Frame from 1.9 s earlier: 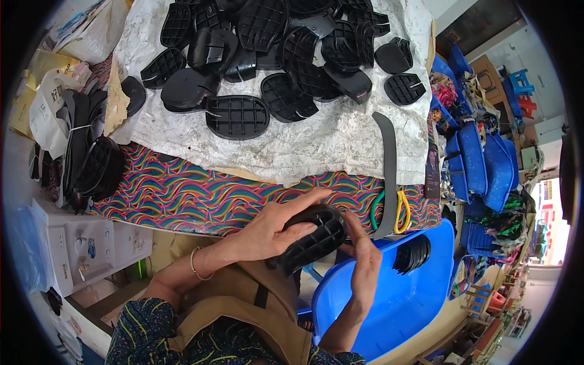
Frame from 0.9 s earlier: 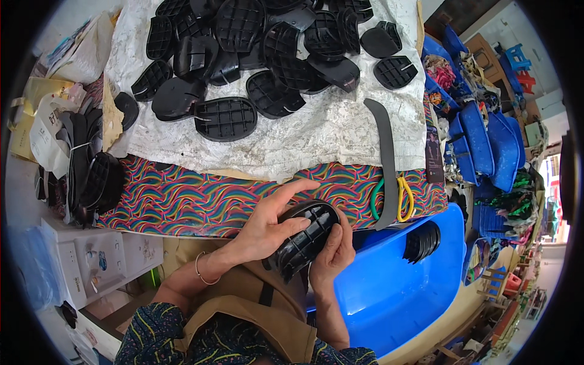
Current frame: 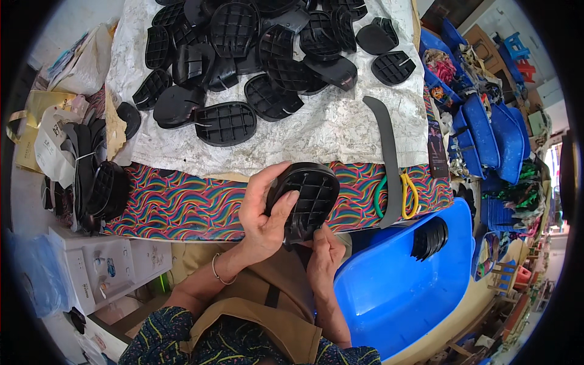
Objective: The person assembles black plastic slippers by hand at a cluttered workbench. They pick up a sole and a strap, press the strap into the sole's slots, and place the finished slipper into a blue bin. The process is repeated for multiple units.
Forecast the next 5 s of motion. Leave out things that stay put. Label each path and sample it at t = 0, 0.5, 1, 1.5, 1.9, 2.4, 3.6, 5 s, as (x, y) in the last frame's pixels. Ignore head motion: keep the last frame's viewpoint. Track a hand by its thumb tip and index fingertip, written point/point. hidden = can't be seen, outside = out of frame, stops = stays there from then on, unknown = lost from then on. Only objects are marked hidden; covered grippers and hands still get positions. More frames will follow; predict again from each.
black plastic heel sole: (304, 201) (305, 213) (305, 206) (316, 220) (327, 217) (333, 225) (327, 226) (324, 217)
left hand: (292, 193)/(281, 161) (301, 204)/(293, 173) (304, 210)/(314, 189) (299, 226)/(327, 203) (307, 225)/(340, 193) (317, 236)/(352, 202) (309, 232)/(321, 208) (312, 220)/(321, 199)
right hand: (318, 229)/(306, 217) (337, 206)/(335, 184) (324, 208)/(329, 186) (330, 224)/(341, 205) (335, 221)/(347, 205) (341, 233)/(350, 219) (347, 235)/(355, 221) (322, 227)/(334, 207)

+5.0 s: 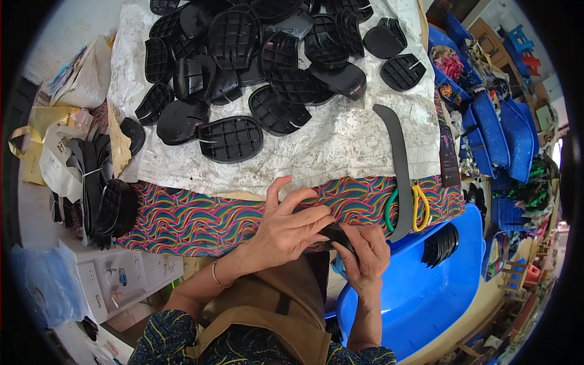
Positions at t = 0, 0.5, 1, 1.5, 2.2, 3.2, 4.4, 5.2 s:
black plastic heel sole: (334, 235) (338, 230) (338, 226) (340, 226) (337, 225) (335, 227) (317, 229) (358, 231)
left hand: (322, 239)/(331, 218) (331, 233)/(337, 214) (328, 221)/(331, 208) (334, 222)/(314, 220) (332, 224)/(331, 198) (314, 233)/(340, 212) (301, 236)/(319, 228) (330, 218)/(343, 206)
right hand: (332, 244)/(344, 226) (338, 236)/(350, 220) (342, 230)/(352, 214) (344, 229)/(355, 215) (371, 226)/(361, 208) (345, 228)/(357, 224) (349, 254)/(334, 258) (392, 241)/(376, 225)

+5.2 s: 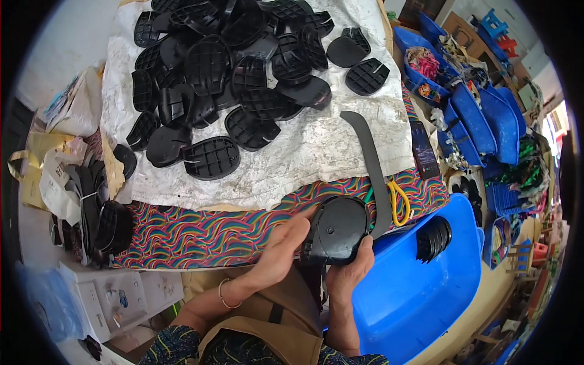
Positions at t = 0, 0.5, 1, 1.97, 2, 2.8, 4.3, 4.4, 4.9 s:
black plastic heel sole: (335, 231) (333, 238) (325, 246) (307, 265) (306, 265) (300, 261) (283, 228) (282, 227) (279, 218)
left hand: (304, 220)/(318, 209) (306, 217)/(314, 224) (315, 224)/(319, 227) (306, 245)/(316, 239) (306, 246)/(317, 240) (296, 274)/(313, 225) (260, 213)/(296, 187) (256, 210)/(294, 187) (252, 201)/(279, 176)
right hand: (371, 237)/(354, 224) (371, 239)/(348, 229) (358, 242)/(340, 236) (332, 252)/(324, 254) (333, 252)/(324, 254) (326, 249)/(319, 246) (327, 232)/(307, 227) (319, 240)/(300, 234) (278, 251)/(308, 208)

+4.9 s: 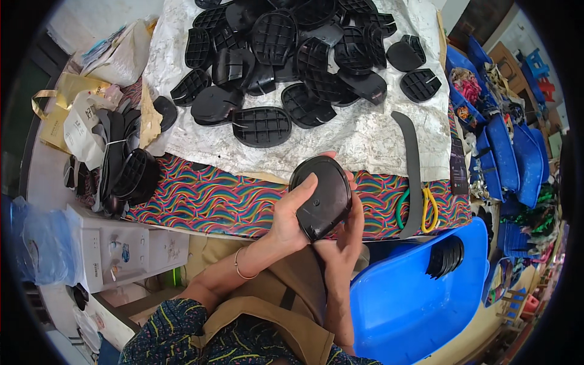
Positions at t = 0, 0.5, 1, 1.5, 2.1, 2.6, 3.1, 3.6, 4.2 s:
black plastic heel sole: (321, 197) (311, 189) (210, 147) (134, 164) (131, 167) (127, 170) stops
tied bundle of black and grey strips: (111, 155) (111, 155) (111, 155) (111, 155) (111, 155) (117, 151) (116, 152) (62, 191) (114, 199)
left hand: (308, 172)/(333, 156) (282, 160)/(316, 151) (231, 146)/(240, 129) (162, 161)/(134, 139) (157, 157)/(135, 135) (132, 151)/(110, 146) (124, 155)/(116, 152) (66, 193)/(60, 179) (121, 182)/(126, 159)
right hand: (316, 229)/(352, 193) (313, 223)/(344, 184) (328, 206)/(328, 192) (324, 204)/(324, 195) (325, 204)/(324, 195) (321, 204)/(321, 197) (324, 205)/(324, 197) (290, 206)/(289, 199) (198, 246)/(189, 239)

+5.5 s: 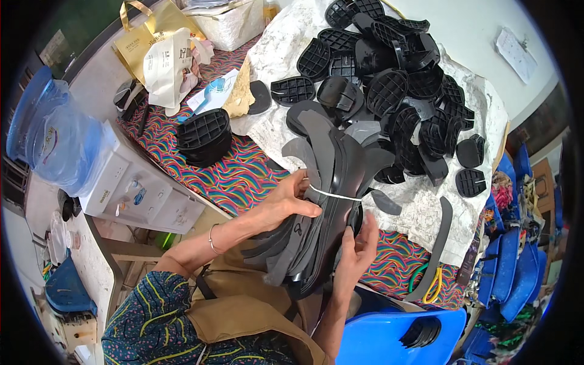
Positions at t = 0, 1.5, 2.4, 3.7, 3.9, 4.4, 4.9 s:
tied bundle of black and grey strips: (327, 201) (336, 211) (324, 208) stops
curved dark grey strip: hidden (369, 228) (383, 314) (356, 234) (355, 235) (363, 231) (363, 227)
left hand: (320, 211)/(321, 176) (338, 232)/(315, 171) (335, 213)/(305, 165) (329, 214)/(332, 180) (335, 226)/(330, 177) (324, 223)/(328, 177) (325, 236)/(330, 177)
right hand: (349, 230)/(362, 215) (363, 229)/(366, 230) (409, 294)/(406, 288) (333, 232)/(336, 233) (330, 233)/(336, 231) (343, 235)/(346, 232) (338, 231)/(348, 219)

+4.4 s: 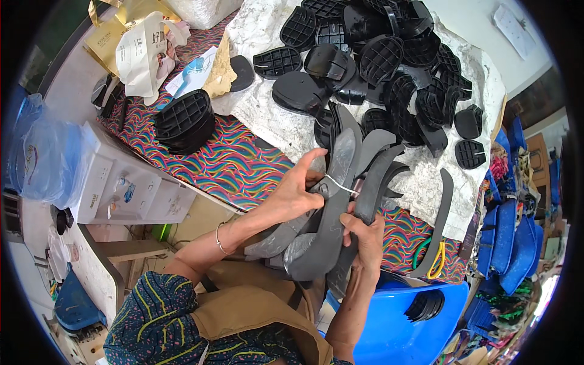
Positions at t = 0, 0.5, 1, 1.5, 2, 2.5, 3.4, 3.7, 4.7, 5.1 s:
tied bundle of black and grey strips: (324, 194) (323, 194) (333, 195) (337, 205) (331, 211) (125, 100) (161, 93) (195, 95) stops
curved dark grey strip: (364, 210) (365, 205) (369, 209) (378, 288) (438, 323) (453, 305) (447, 250) (451, 249) (445, 234) (453, 241)
curved dark grey strip: (334, 214) (339, 208) (343, 216) (351, 279) (427, 308) (439, 295) (444, 234) (442, 239) stops
left hand: (322, 203)/(323, 153) (325, 217)/(325, 152) (331, 205)/(322, 148) (336, 203)/(324, 148) (314, 217)/(318, 148) (101, 98)/(105, 78) (149, 75)/(149, 56) (245, 118)/(249, 91) (389, 242)/(399, 230) (388, 239)/(396, 229)
right hand: (343, 215)/(346, 211) (339, 211)/(348, 198) (346, 211)/(349, 216) (348, 300)/(353, 291) (425, 322)/(434, 312) (442, 302)/(445, 292) (437, 247)/(436, 249) (454, 250)/(451, 247) (445, 241)/(455, 236) (453, 246)/(454, 243)

